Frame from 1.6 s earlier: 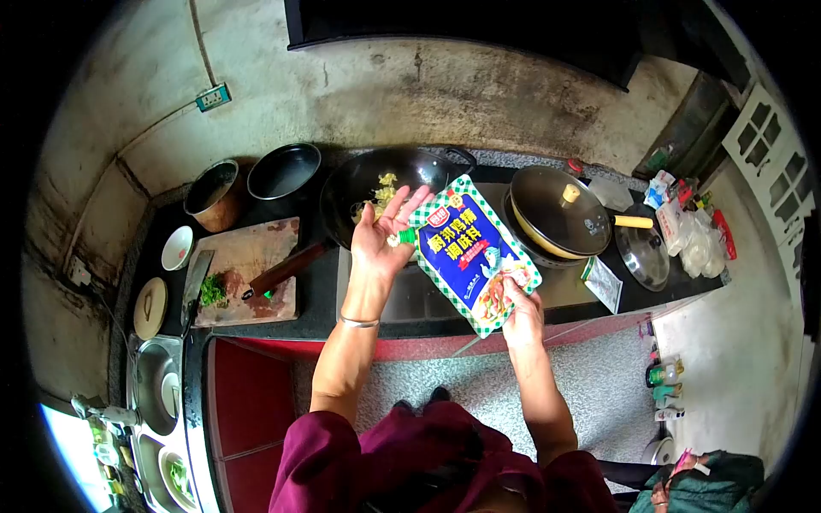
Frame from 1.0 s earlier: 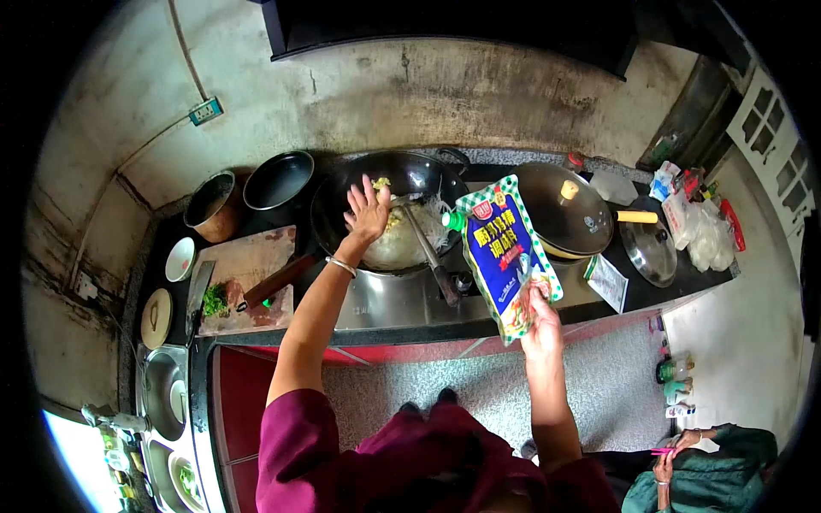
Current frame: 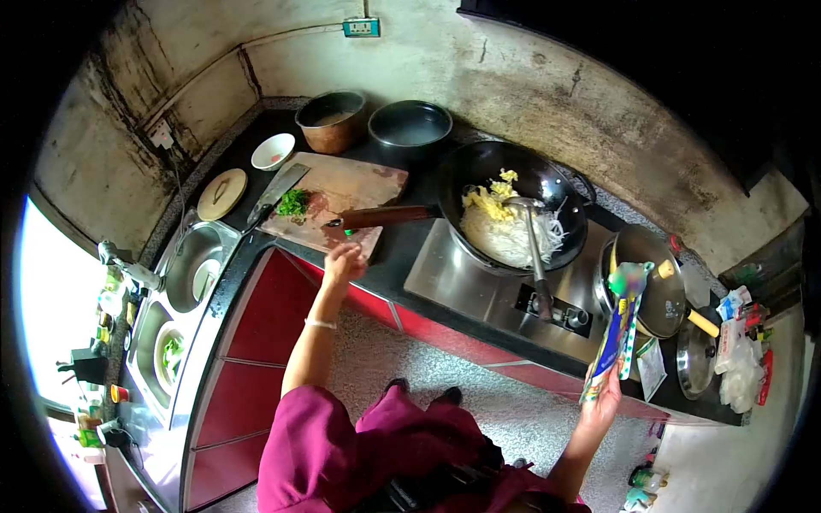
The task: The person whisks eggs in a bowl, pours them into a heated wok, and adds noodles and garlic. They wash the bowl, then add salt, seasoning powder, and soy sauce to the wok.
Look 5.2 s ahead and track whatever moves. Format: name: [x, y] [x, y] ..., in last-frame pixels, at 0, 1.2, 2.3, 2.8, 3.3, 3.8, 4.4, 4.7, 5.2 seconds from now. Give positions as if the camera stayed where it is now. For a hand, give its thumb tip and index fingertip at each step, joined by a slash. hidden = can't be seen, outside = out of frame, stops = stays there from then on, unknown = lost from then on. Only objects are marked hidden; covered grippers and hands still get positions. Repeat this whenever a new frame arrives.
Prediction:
blue and green checkered seasoning pouch: [616, 331] [572, 415] [655, 460] [684, 423] [713, 427] [720, 411] [726, 361] [729, 327] [726, 296]
small green screw cap: [349, 233] [617, 410] [698, 453] [732, 406] [746, 411] [754, 398] [746, 332] [739, 304] [731, 283]
left hand: [355, 244]/[356, 241] [607, 414]/[614, 398] [691, 448]/[694, 443] [722, 407]/[732, 397] [741, 409]/[743, 404] [748, 400]/[751, 394] [751, 349]/[753, 345] [748, 318]/[748, 305] [726, 290]/[724, 292]
right hand: [616, 369]/[617, 358] [573, 460]/[573, 444] [644, 492]/[648, 483] [680, 450]/[681, 443] [712, 451]/[712, 445] [722, 431]/[721, 425] [733, 379]/[730, 373] [735, 344]/[733, 338] [726, 323]/[723, 321]

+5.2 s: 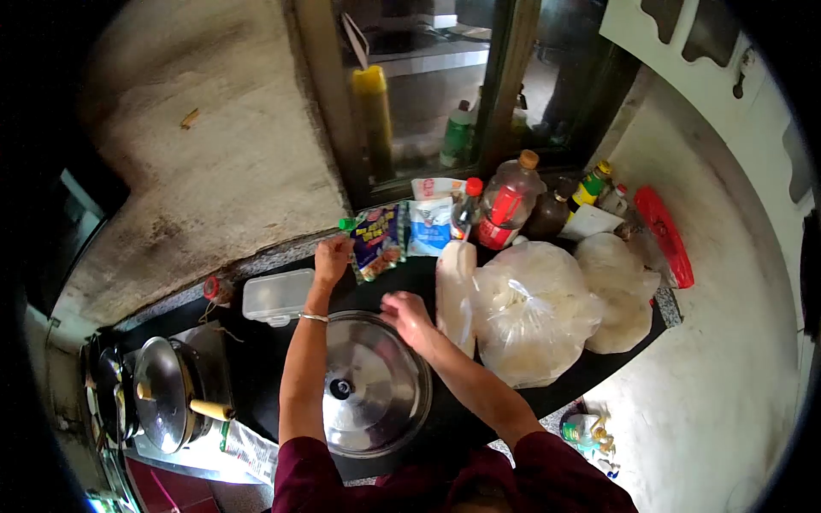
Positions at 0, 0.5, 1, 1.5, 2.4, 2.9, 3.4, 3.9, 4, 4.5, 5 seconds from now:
small green screw cap: [344, 224] [329, 209] [329, 209] [329, 209] [329, 209] [329, 209] [329, 209] [329, 209] [329, 209] [329, 209] hidden
large soy sauce bottle with red label and orange flip cap: [509, 201] [509, 201] [520, 193] [525, 187] outside outside outside outside outside outside outside
left hand: [350, 240]/[347, 248] [341, 241]/[340, 236] [331, 324]/[339, 319] [331, 401]/[333, 376] outside outside outside outside outside outside outside
right hand: [386, 294]/[387, 291] [500, 219]/[501, 213] [520, 183]/[524, 178] [547, 189]/[525, 164] outside outside outside outside outside outside [124, 474]/[111, 463]

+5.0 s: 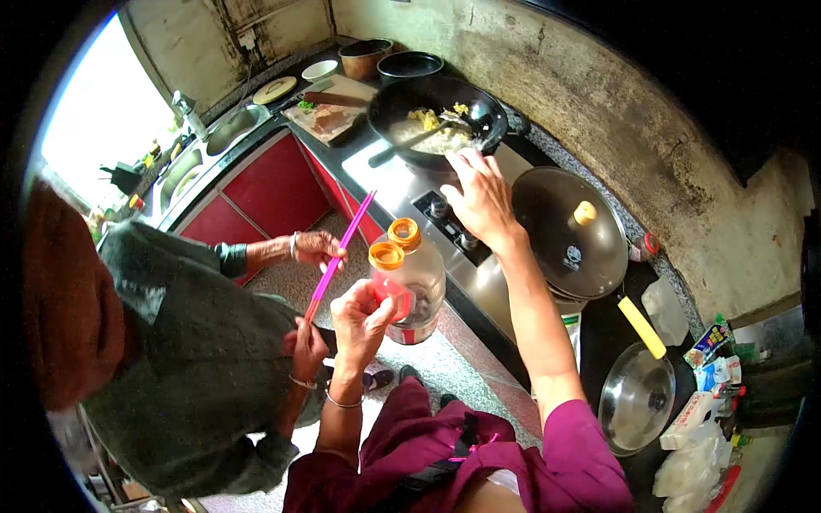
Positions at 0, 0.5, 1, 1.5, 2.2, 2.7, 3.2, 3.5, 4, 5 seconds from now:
large soy sauce bottle with red label and orange flip cap: [410, 287] [334, 201] [321, 130] [305, 68] [349, 9] [360, 45] [366, 55] stops
metal spatula with dark handle: [417, 139] [422, 136] [494, 87] [454, 86] [462, 98] [422, 104] [408, 110] [408, 109] [402, 107] [394, 107]
left hand: [394, 296]/[392, 295] [316, 202]/[314, 201] [307, 126]/[306, 129] [288, 63]/[291, 69] outside [371, 36]/[371, 41] [385, 52]/[383, 54] [388, 57]/[386, 58] stops
right hand: [446, 188]/[450, 156] [395, 152]/[391, 146] [495, 62]/[491, 62] [454, 70]/[451, 68] [464, 86]/[465, 85] [416, 101]/[421, 103] [399, 109]/[401, 117] [399, 110]/[400, 116] [391, 109]/[391, 116] [380, 110]/[380, 117]

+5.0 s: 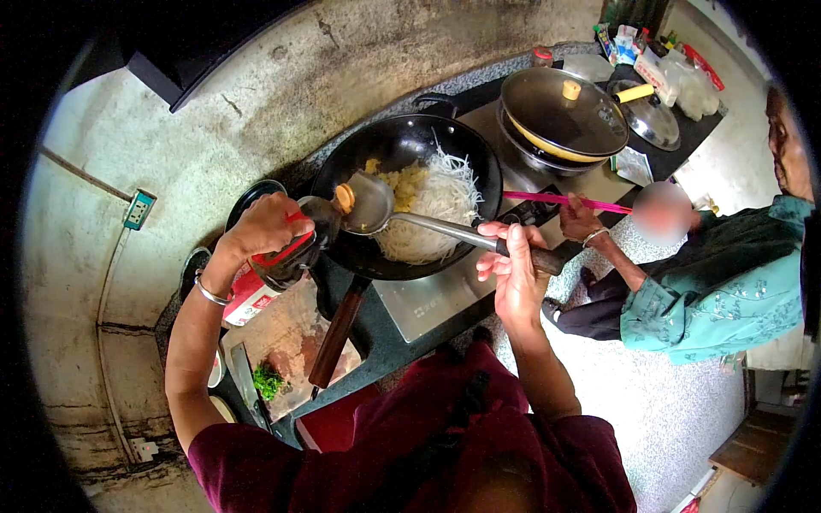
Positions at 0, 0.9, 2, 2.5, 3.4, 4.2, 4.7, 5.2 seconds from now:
large soy sauce bottle with red label and orange flip cap: [282, 256] [280, 263] [277, 268] [278, 269] [278, 268] [277, 268] [276, 268] [271, 272]
metal spatula with dark handle: [439, 226] [440, 233] [432, 242] [433, 243] [439, 238] [435, 236] [436, 237] [445, 214]
left hand: [310, 227]/[292, 229] [307, 239]/[289, 237] [299, 244]/[284, 241] stops
right hand: [521, 227]/[506, 235] [519, 232]/[501, 238] [512, 238]/[498, 244] [514, 237]/[497, 244] [518, 230]/[502, 239] [512, 228]/[499, 237] [512, 227]/[499, 237] [527, 199]/[513, 206]

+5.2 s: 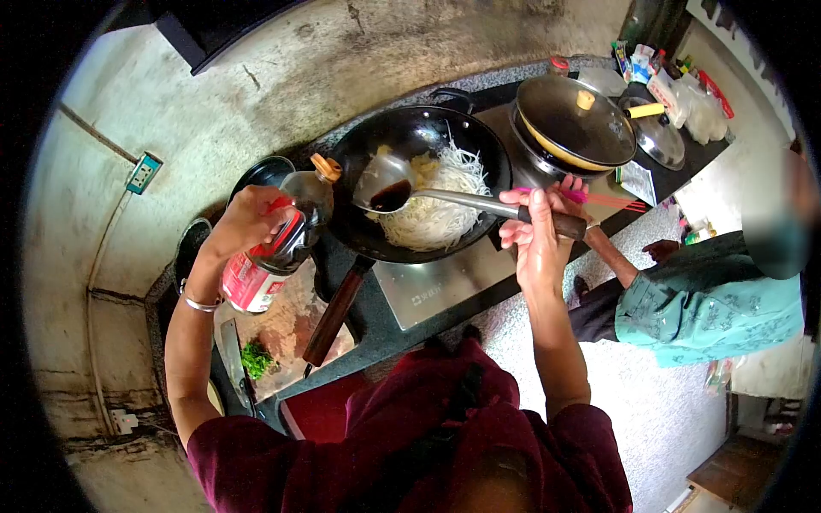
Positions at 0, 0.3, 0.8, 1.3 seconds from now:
large soy sauce bottle with red label and orange flip cap: [278, 240] [263, 251] [246, 278] [230, 291]
metal spatula with dark handle: [462, 199] [480, 172] [483, 162] [432, 157]
left hand: [293, 214]/[284, 221] [251, 228]/[253, 235] [224, 281]/[230, 283] [206, 300]/[214, 302]
right hand: [542, 192]/[527, 198] [556, 162]/[545, 170] [546, 147]/[543, 152] [458, 181]/[464, 178]

